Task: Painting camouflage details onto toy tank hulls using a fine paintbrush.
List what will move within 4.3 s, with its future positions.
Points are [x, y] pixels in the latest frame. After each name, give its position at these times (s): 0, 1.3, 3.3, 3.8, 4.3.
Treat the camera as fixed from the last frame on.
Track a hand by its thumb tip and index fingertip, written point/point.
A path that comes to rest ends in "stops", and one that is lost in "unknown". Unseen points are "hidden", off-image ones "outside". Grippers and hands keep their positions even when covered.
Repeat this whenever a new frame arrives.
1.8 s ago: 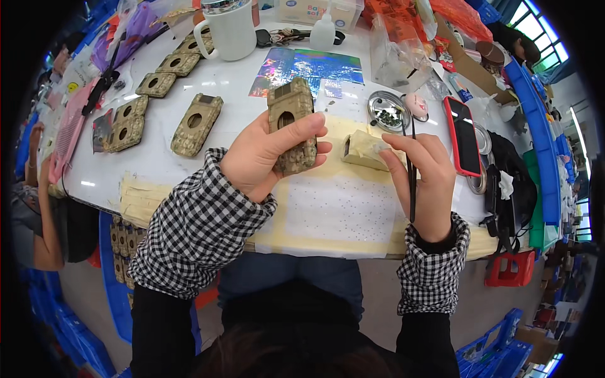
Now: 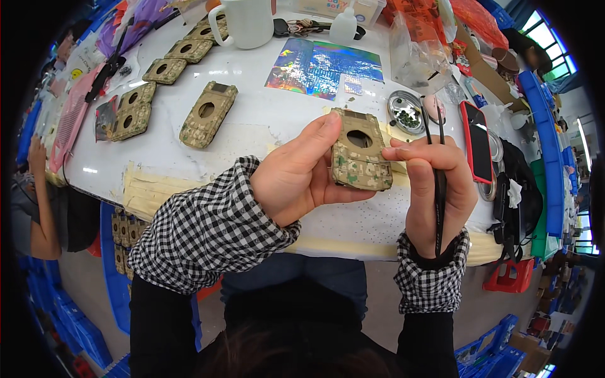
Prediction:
camouflage toy tank hull: [359, 149] [348, 142] stops
black tweezers: [440, 180] [453, 228] [448, 222] stops
thin wooden applicator stick: [380, 161] [413, 153] stops
left hand: [325, 111]/[369, 134] [314, 106]/[357, 129] stops
right hand: [405, 160]/[407, 151] [438, 215]/[449, 195] [433, 212]/[428, 212] stops

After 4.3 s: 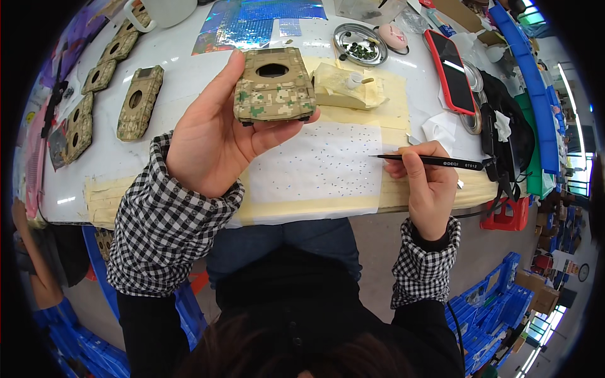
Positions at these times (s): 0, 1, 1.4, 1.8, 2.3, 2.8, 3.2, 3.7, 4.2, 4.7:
black tweezers: [429, 161] [451, 142] [433, 160] [427, 158] [428, 157] [429, 157] [455, 126] [398, 61] [392, 63] [391, 64]
right hand: [407, 153]/[403, 153] [430, 132]/[422, 134] [410, 153]/[407, 154] [405, 152]/[402, 152] [405, 151]/[403, 152] [411, 151]/[407, 151] [434, 117]/[424, 115] [342, 64]/[337, 63] [337, 70]/[333, 64] [333, 71]/[333, 65]

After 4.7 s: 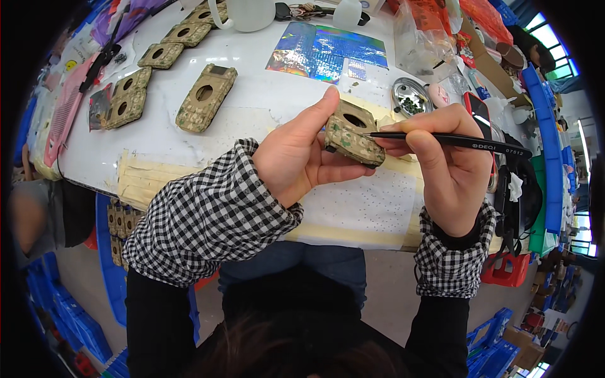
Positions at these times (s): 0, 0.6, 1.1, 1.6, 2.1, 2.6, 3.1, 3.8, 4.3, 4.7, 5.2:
black tweezers: [447, 139] [448, 139] [445, 141] [445, 141] [444, 141] [444, 141] [445, 141] [488, 175] [445, 170] [456, 171] [446, 167]
thin wooden applicator stick: [417, 138] [417, 138] [417, 138] [417, 138] [417, 138] [417, 138] [417, 138] [417, 138] [418, 139] [409, 135] [400, 136]

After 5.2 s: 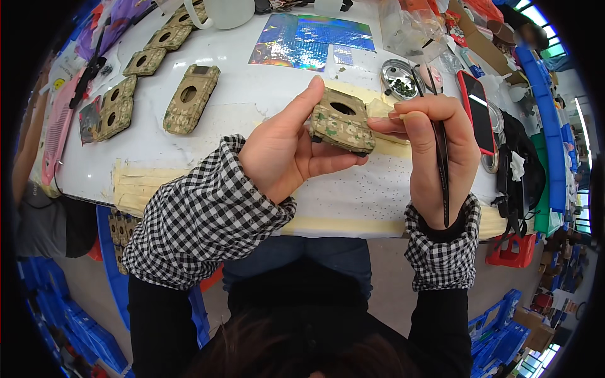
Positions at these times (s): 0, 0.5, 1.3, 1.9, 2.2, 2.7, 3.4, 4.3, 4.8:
camouflage toy tank hull: [342, 120] [342, 120] [342, 120] [343, 120] [333, 111] [328, 111] stops
black tweezers: [441, 146] [457, 146] [439, 147] [466, 154] [433, 145] [447, 182] [436, 166] stops
thin wooden applicator stick: [388, 117] [414, 113] [388, 118] [427, 113] [406, 120] stops
right hand: [409, 114]/[402, 108] [432, 112]/[423, 105] [410, 115]/[402, 111] [445, 110]/[445, 110] [420, 115]/[427, 101] [424, 179]/[417, 166] [420, 160]/[410, 160] [417, 160]/[409, 159] unknown

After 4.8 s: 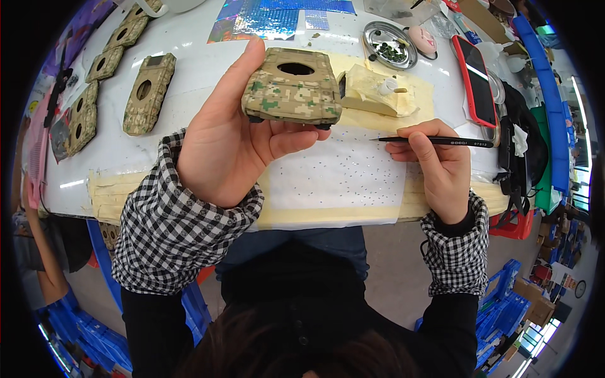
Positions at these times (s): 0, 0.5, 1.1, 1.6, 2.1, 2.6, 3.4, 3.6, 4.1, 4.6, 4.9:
black tweezers: [436, 140] [439, 139] [466, 86] [452, 86] [446, 89] stops

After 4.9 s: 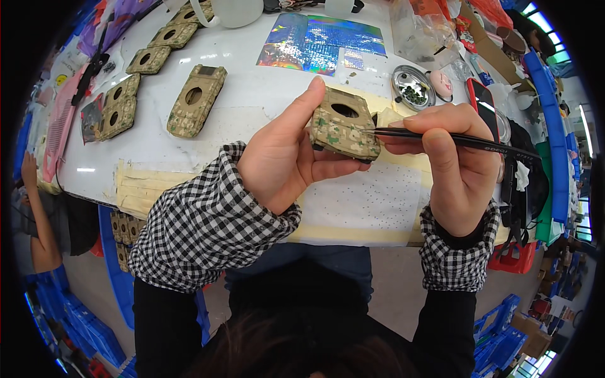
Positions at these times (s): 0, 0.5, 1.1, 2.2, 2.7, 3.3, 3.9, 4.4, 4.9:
camouflage toy tank hull: [345, 123] [344, 121] [325, 116] [325, 118] [327, 125] [314, 77] [321, 86] [349, 116] [354, 119]
black tweezers: [453, 138] [494, 154] [466, 154] [461, 155] [465, 153] [468, 154] [488, 161] [488, 153] [468, 147]
thin wooden applicator stick: hidden [421, 135] [421, 135] [421, 135] [421, 135] [421, 135] [448, 134] [434, 126] [415, 128]
left hand: [309, 79]/[362, 112] [309, 78]/[357, 109] [297, 79]/[348, 109] [302, 77]/[350, 105] [303, 81]/[352, 114] [293, 41]/[336, 69] [302, 51]/[347, 78] [333, 65]/[374, 103] [338, 65]/[377, 103]
right hand: [437, 134]/[413, 123] [479, 114]/[474, 110] [442, 124]/[446, 116] [433, 128]/[444, 127] [442, 127]/[447, 129] [438, 132]/[445, 123] [458, 137]/[468, 128] [452, 121]/[452, 113] [428, 118]/[431, 117]

